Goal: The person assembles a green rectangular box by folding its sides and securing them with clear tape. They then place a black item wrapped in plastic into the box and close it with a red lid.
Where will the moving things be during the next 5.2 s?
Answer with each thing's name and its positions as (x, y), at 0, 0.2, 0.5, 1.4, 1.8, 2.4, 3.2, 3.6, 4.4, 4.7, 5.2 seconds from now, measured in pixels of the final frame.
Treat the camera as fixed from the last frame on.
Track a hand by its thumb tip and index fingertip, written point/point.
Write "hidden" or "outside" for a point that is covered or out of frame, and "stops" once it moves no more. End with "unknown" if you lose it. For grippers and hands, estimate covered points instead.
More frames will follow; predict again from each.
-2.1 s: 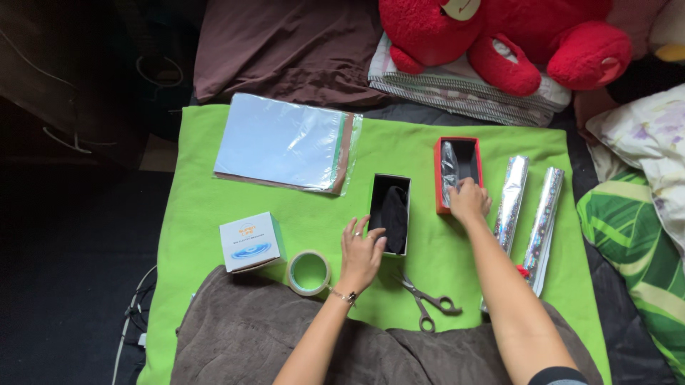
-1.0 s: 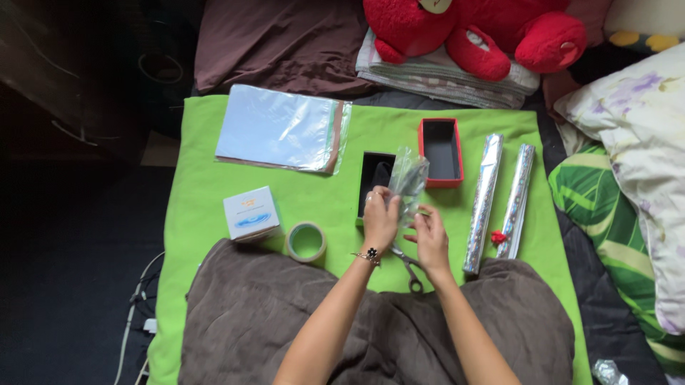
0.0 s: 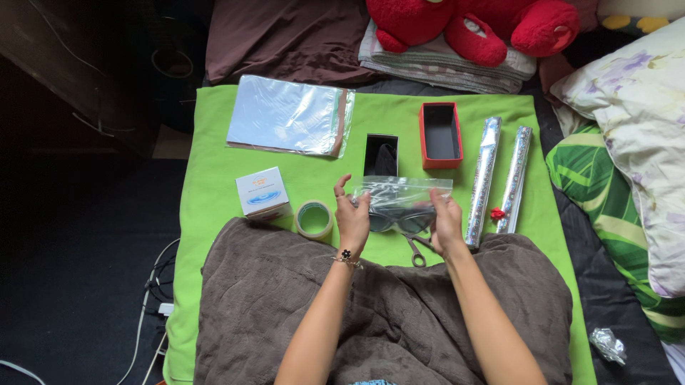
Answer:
sunglasses in clear plastic bag: (399, 209) (397, 207) (399, 210) (401, 222) (384, 220) (374, 158) (380, 158) (379, 167) stops
left hand: (367, 195)/(352, 179) (359, 192)/(358, 183) (369, 189)/(369, 184) (381, 237)/(360, 223) (387, 226)/(381, 206) (379, 172)/(366, 165) (393, 175)/(376, 159) (382, 170)/(362, 166) (378, 172)/(360, 152) (369, 184)/(360, 169) (375, 193)/(370, 184)
right hand: (436, 189)/(429, 191) (429, 201)/(451, 176) (412, 231)/(422, 188) (417, 234)/(420, 213) (408, 217)/(398, 203) (392, 184)/(392, 170) (393, 197)/(398, 175) (381, 200)/(391, 179) (386, 189)/(387, 176) (382, 190)/(387, 179) (386, 193)/(388, 182)

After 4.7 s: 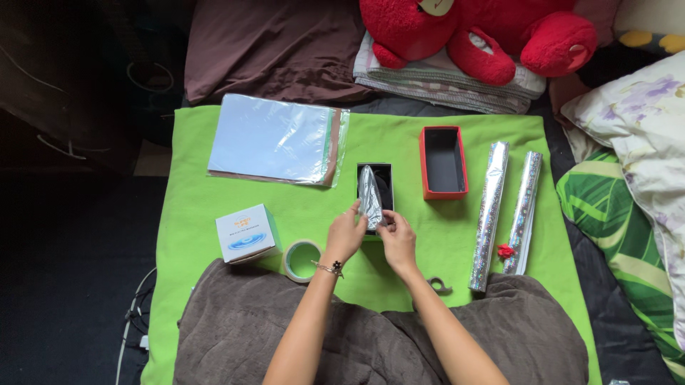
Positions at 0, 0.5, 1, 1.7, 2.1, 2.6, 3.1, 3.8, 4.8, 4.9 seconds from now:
green box with black interior: (375, 200) (375, 199) (374, 199) (376, 198) (377, 200) (374, 201) (371, 202) (375, 202) (376, 243) (376, 243)
red box lid: (443, 163) (443, 163) (443, 163) (443, 163) (443, 163) (443, 163) (443, 163) (443, 163) (399, 173) (385, 178)
left hand: (364, 218)/(354, 200) (370, 230)/(365, 217) (375, 230)/(373, 220) (370, 225)/(374, 208) (378, 228)/(366, 217) (371, 233)/(366, 220) (359, 237)/(359, 224) (372, 223)/(366, 191) (384, 192)/(381, 177) (375, 196)/(364, 180)
right hand: (379, 226)/(385, 213) (383, 227)/(386, 213) (382, 226)/(385, 216) (390, 224)/(387, 208) (392, 229)/(381, 215) (381, 227)/(384, 210) (365, 212)/(358, 190) (387, 216)/(389, 189) (435, 212)/(420, 205) (424, 212)/(412, 204)

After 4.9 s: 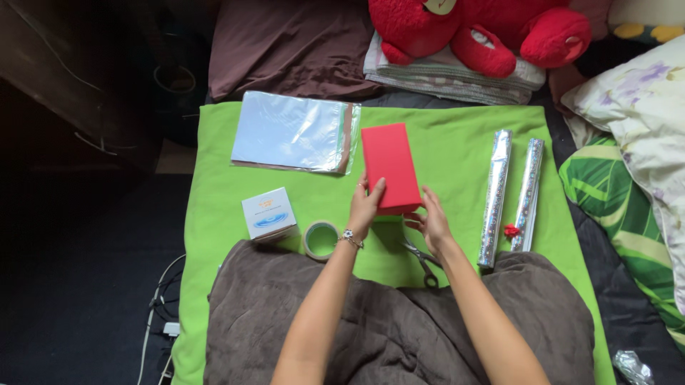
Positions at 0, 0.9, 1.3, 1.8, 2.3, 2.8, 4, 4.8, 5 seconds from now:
green box with black interior: (385, 217) (385, 217) (385, 217) hidden hidden hidden hidden (381, 199) (380, 198)
red box lid: (391, 168) (388, 182) (386, 185) (382, 190) (382, 188) (382, 191) (382, 208) (382, 192) (380, 195)
left hand: (383, 181)/(372, 170) (382, 192)/(363, 179) (381, 193)/(361, 185) (376, 197)/(358, 190) (375, 199)/(357, 191) (377, 195)/(365, 188) (369, 185)/(355, 177) (350, 215)/(346, 173) (349, 217)/(349, 180)
right hand: (427, 195)/(416, 190) (406, 203)/(410, 197) (404, 203)/(406, 198) (399, 206)/(401, 202) (398, 208)/(401, 202) (399, 209)/(401, 204) (410, 218)/(403, 216) (404, 222)/(418, 181) (408, 224)/(416, 183)

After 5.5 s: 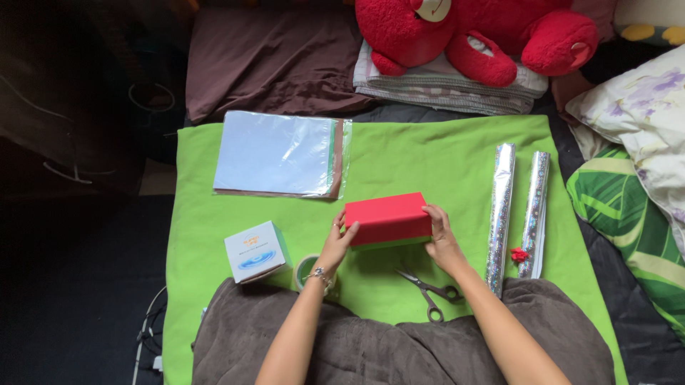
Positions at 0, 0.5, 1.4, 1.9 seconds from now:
left hand: (361, 226)/(343, 211) (355, 234)/(347, 212) (316, 224)/(336, 263) (300, 252)/(326, 291)
right hand: (426, 242)/(426, 206) (420, 232)/(426, 222) (471, 226)/(455, 269) (551, 260)/(508, 287)

